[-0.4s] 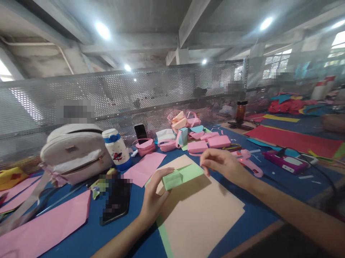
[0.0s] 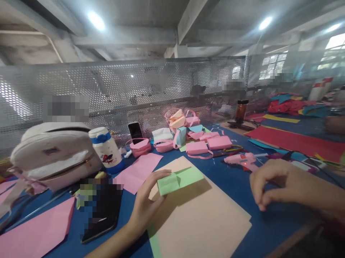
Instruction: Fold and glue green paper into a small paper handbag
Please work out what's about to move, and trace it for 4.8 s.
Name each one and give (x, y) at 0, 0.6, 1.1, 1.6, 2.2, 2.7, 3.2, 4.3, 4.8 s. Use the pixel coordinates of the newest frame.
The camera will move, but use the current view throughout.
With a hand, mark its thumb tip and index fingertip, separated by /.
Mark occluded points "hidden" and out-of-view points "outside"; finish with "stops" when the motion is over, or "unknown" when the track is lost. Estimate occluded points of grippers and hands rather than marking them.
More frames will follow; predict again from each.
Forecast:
folded green paper: (180, 180) (178, 177) (174, 182) (172, 184) (175, 183) (174, 183) (168, 180) stops
left hand: (164, 188)/(170, 176) (161, 189)/(170, 173) (161, 191)/(171, 178) (161, 192)/(165, 181) (161, 193)/(163, 188) (161, 192)/(164, 185) (160, 189)/(166, 180) (165, 192)/(168, 198) (165, 193)/(167, 197)
right hand: (257, 202)/(260, 207) (215, 194)/(233, 200) (174, 182)/(175, 184) (172, 182)/(171, 179) (172, 165)/(175, 168) (182, 188)/(182, 186) (175, 184)/(176, 186) (172, 196)/(172, 194) (173, 193)/(173, 193)

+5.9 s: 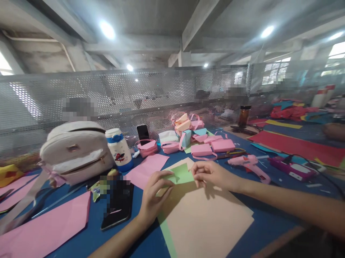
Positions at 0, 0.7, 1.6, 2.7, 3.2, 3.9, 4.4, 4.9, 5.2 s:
folded green paper: (181, 175) (177, 175) (176, 174) (183, 176) (183, 176) (191, 189) (185, 195) (184, 187) (181, 185)
left hand: (171, 183)/(174, 187) (170, 180)/(167, 167) (166, 183)/(171, 173) (170, 183)/(176, 177) (170, 183)/(176, 176) (165, 184)/(179, 182) (185, 223)/(188, 211) (174, 207)/(181, 200) (173, 207)/(180, 198)

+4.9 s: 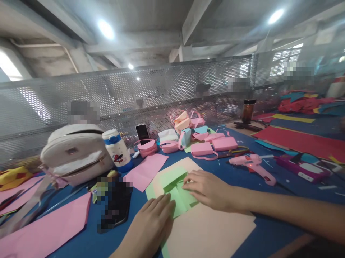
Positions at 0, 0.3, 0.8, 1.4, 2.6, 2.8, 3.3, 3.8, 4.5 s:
folded green paper: (180, 191) (177, 189) (174, 187) (172, 187) (171, 183) (172, 183) (172, 183) (171, 186) (172, 188)
left hand: (168, 213)/(176, 205) (168, 212)/(176, 202) (163, 216)/(173, 206) (163, 216)/(172, 209) (162, 204)/(167, 198) (163, 205)/(167, 200) (161, 206)/(167, 201) (162, 211)/(167, 200) (162, 211)/(163, 209)
right hand: (190, 193)/(182, 193) (180, 204)/(173, 192) (172, 204)/(168, 195) (169, 203)/(166, 197) (176, 200)/(172, 197) (176, 199)/(172, 198) (174, 198)/(171, 197) (180, 200)/(176, 203) (180, 209)/(179, 209)

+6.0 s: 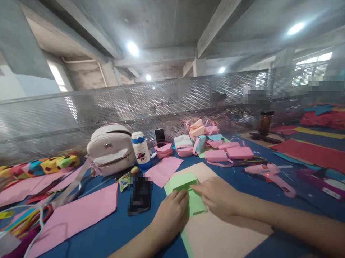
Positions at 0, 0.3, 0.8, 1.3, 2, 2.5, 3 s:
folded green paper: (189, 191) (190, 193) (190, 192) (188, 190) (189, 192) (188, 192) (183, 181)
left hand: (179, 209)/(190, 196) (181, 211)/(190, 197) (182, 211)/(190, 197) (182, 211)/(190, 195) (184, 208)/(190, 204) (187, 219)/(189, 200) (181, 200)/(186, 199)
right hand: (202, 195)/(194, 191) (210, 200)/(201, 194) (206, 199)/(198, 196) (206, 200)/(190, 192) (207, 195)/(199, 192) (217, 210)/(203, 208) (290, 192)/(287, 184)

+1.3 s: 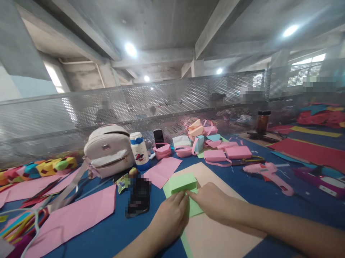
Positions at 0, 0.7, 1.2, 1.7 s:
folded green paper: (187, 191) (188, 192) (187, 193) (182, 182)
left hand: (181, 211)/(189, 195) (183, 208)/(189, 204) (187, 219)/(188, 200) (180, 200)/(184, 199)
right hand: (205, 200)/(189, 193) (206, 195)/(198, 193) (216, 209)/(202, 208) (287, 190)/(285, 183)

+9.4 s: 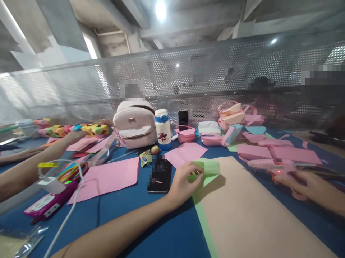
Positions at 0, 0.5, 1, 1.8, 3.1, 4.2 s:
folded green paper: (206, 171) (204, 172) (207, 172) (212, 157) (205, 158) (205, 159)
pink hot glue gun: (280, 171) (302, 179) (303, 176) stops
left hand: (200, 175)/(204, 177) (198, 175)/(201, 177) (202, 177)/(206, 179) (190, 172)/(195, 163) (203, 175)/(204, 161) (199, 172)/(199, 168)
right hand: (273, 176)/(278, 184) (297, 181)/(294, 187) unknown

